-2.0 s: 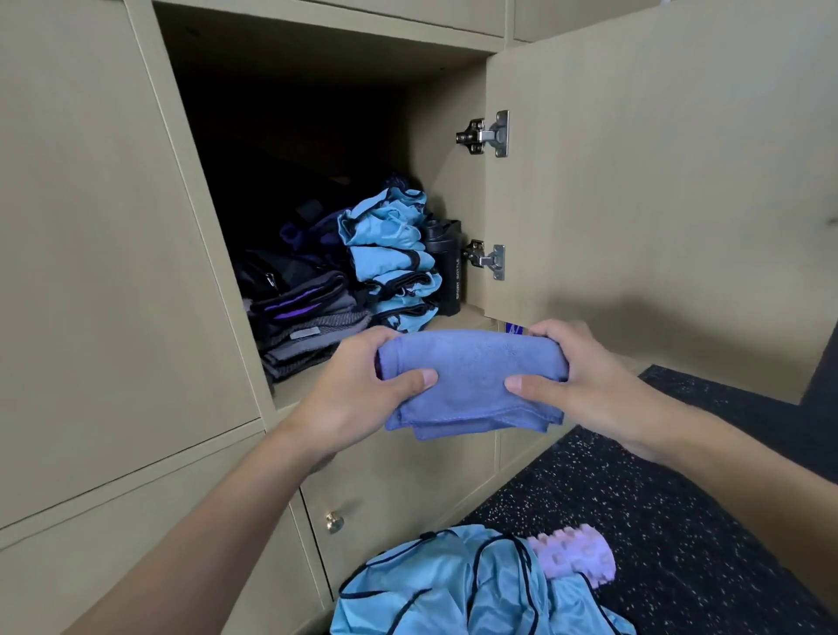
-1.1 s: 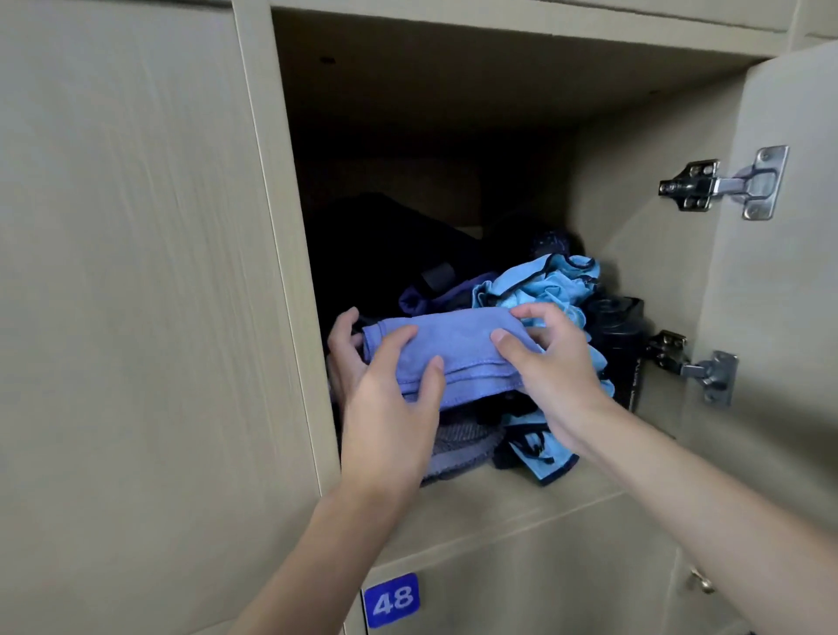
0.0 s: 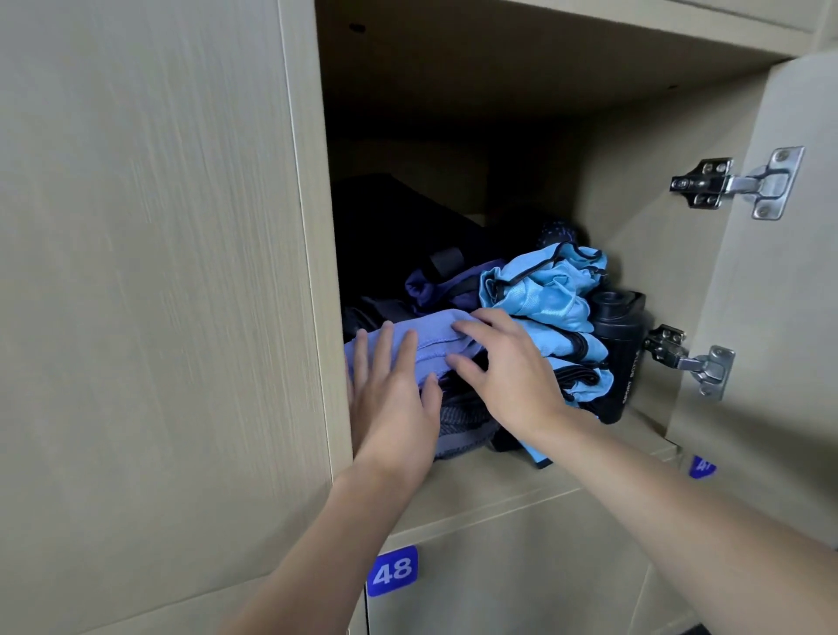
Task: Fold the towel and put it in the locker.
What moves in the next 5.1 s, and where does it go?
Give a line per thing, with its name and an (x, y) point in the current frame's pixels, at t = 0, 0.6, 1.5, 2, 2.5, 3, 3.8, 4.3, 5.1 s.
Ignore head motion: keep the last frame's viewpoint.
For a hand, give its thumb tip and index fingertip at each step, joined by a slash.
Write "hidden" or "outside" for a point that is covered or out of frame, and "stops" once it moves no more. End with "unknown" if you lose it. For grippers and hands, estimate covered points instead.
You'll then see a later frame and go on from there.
left hand: (429, 361)/(406, 314) (518, 480)/(504, 447) outside outside outside unknown
right hand: (450, 351)/(454, 318) (586, 504)/(573, 477) outside outside outside unknown

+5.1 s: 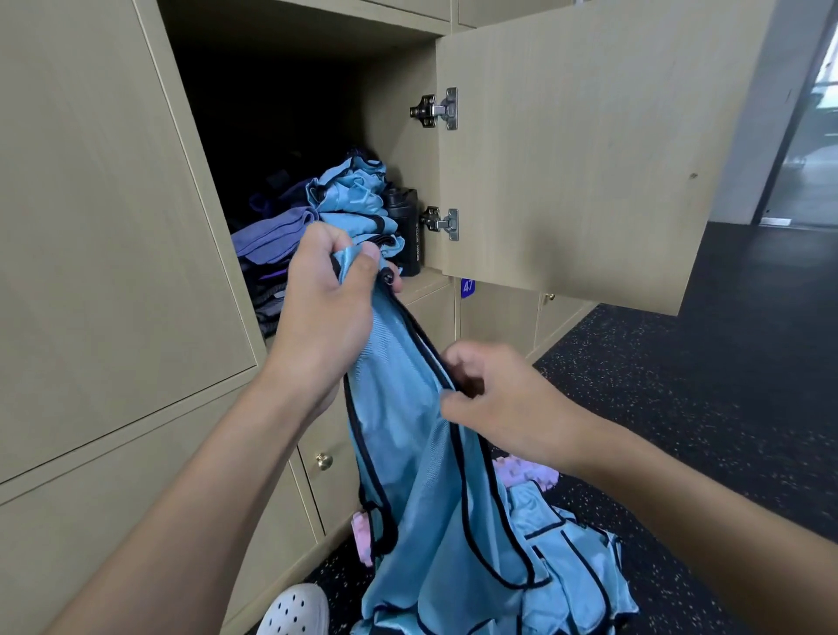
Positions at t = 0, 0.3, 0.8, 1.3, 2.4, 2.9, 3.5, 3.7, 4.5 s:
light blue vest with black trim: (426, 458) (444, 481) (467, 483) (452, 477) (433, 511) (438, 510) (434, 491) (447, 495) (464, 463)
left hand: (363, 240)/(354, 261) (461, 324)/(439, 293) (380, 332)/(390, 336) (467, 374)/(476, 351) (467, 353)/(447, 359) (469, 375)/(464, 368) (427, 305)/(402, 305) (411, 312)/(408, 313) (455, 306)/(434, 298)
right hand: (438, 393)/(433, 392) (438, 359)/(425, 369) (463, 413)/(472, 404) (461, 358)/(457, 353) (466, 351)/(471, 355) (496, 347)/(474, 324) (502, 308)/(479, 311) (501, 301)/(490, 315) (490, 307)/(472, 315)

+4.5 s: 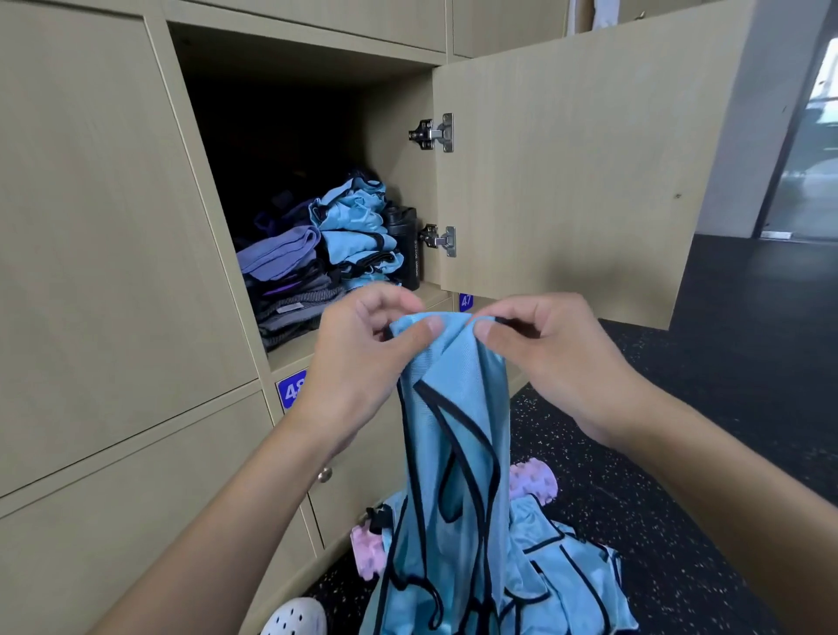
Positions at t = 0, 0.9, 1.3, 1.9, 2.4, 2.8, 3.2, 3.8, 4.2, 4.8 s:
light blue vest with black trim: (452, 471) (453, 431) (450, 433) (483, 423) (478, 455) (489, 448) (466, 456) (473, 459) (438, 453) (477, 460)
left hand: (443, 323)/(423, 315) (415, 274)/(417, 273) (424, 275)/(401, 238) (419, 278)/(404, 247) (426, 306)/(398, 256) (464, 338)/(438, 258) (429, 304)/(387, 252) (428, 334)/(391, 261) (389, 299)/(348, 252) (419, 338)/(369, 265)
right hand: (477, 323)/(459, 331) (492, 298)/(507, 293) (475, 291)/(478, 324) (497, 280)/(505, 298) (484, 320)/(530, 229) (526, 291)/(548, 220) (472, 366)/(496, 250) (498, 322)/(519, 244) (477, 341)/(533, 234) (471, 359)/(495, 254)

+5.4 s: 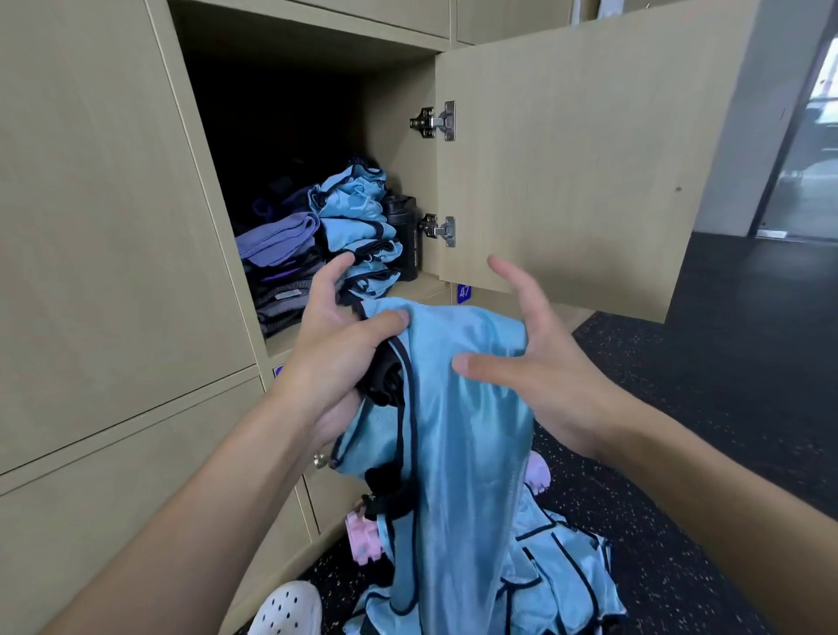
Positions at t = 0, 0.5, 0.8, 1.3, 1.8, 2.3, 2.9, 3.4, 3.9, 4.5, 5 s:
light blue vest with black trim: (458, 452) (492, 451) (454, 441) (475, 434) (450, 443) (484, 433) (503, 464) (465, 469) (458, 444) (467, 440) (449, 436)
left hand: (411, 313)/(364, 249) (445, 348)/(365, 268) (427, 321)/(350, 262) (416, 329)/(392, 279) (384, 321)/(395, 296) (407, 355)/(403, 332) (460, 384)/(435, 399) (425, 343)/(402, 372) (436, 340)/(429, 327) (477, 335)/(423, 301) (451, 334)/(390, 272)
right hand: (445, 367)/(477, 253) (461, 346)/(518, 235) (492, 314)/(540, 235) (516, 311)/(515, 294) (495, 336)/(496, 312) (499, 324)/(509, 331) (515, 330)/(528, 335) (471, 360)/(491, 369) (467, 370)/(434, 350) (468, 336)/(508, 274) (462, 380)/(453, 321)

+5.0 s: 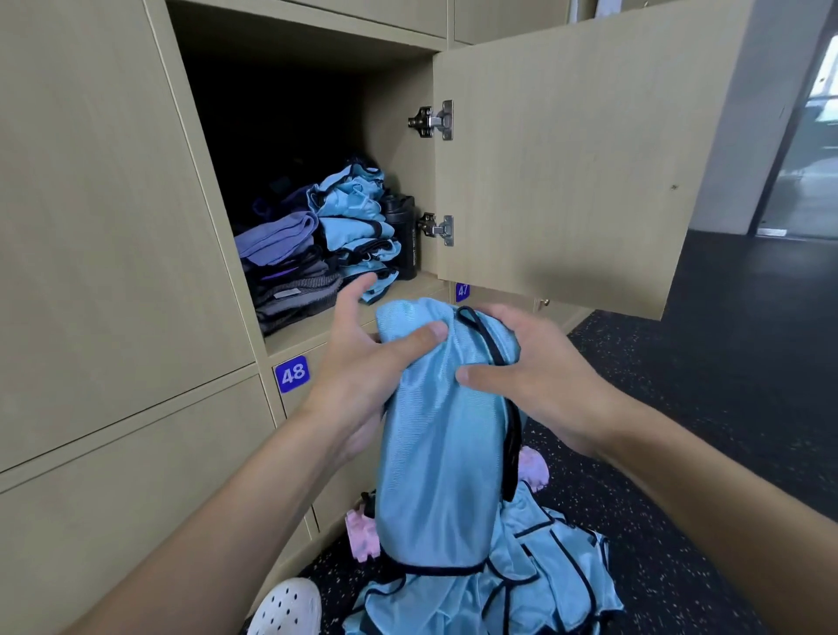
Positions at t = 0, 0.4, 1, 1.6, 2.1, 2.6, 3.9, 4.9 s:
light blue vest with black trim: (445, 432) (467, 405) (445, 382) (461, 376) (463, 374) (395, 243) (275, 207) (261, 211)
left hand: (447, 331)/(387, 270) (477, 384)/(447, 317) (422, 304)/(374, 280) (454, 395)/(432, 295) (459, 383)/(435, 323) (380, 251)/(364, 235) (270, 211)/(246, 200) (263, 220)/(233, 202)
right hand: (458, 376)/(449, 318) (484, 358)/(466, 329) (447, 369)/(483, 251) (457, 384)/(459, 298) (463, 375)/(451, 329) (414, 273)/(422, 229) (283, 217)/(285, 193) (270, 221)/(274, 197)

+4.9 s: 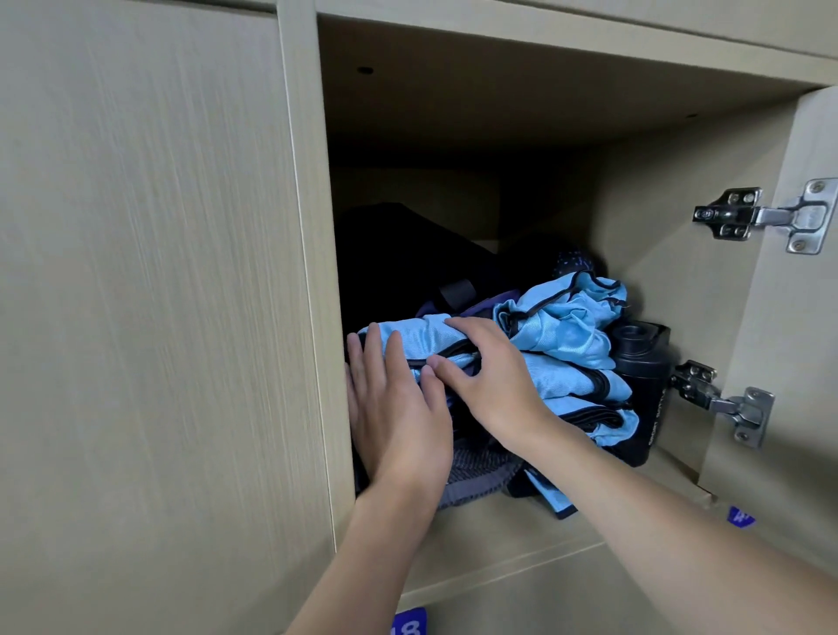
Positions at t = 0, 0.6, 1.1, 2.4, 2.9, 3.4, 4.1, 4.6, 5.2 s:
light blue vest with black trim: (419, 340) (434, 347) (418, 391) (418, 391) (418, 391) (418, 391) hidden hidden hidden
left hand: (418, 358)/(385, 323) (442, 374)/(418, 328) outside outside outside outside outside outside outside
right hand: (430, 355)/(445, 315) (467, 369)/(479, 316) outside outside outside outside outside outside outside

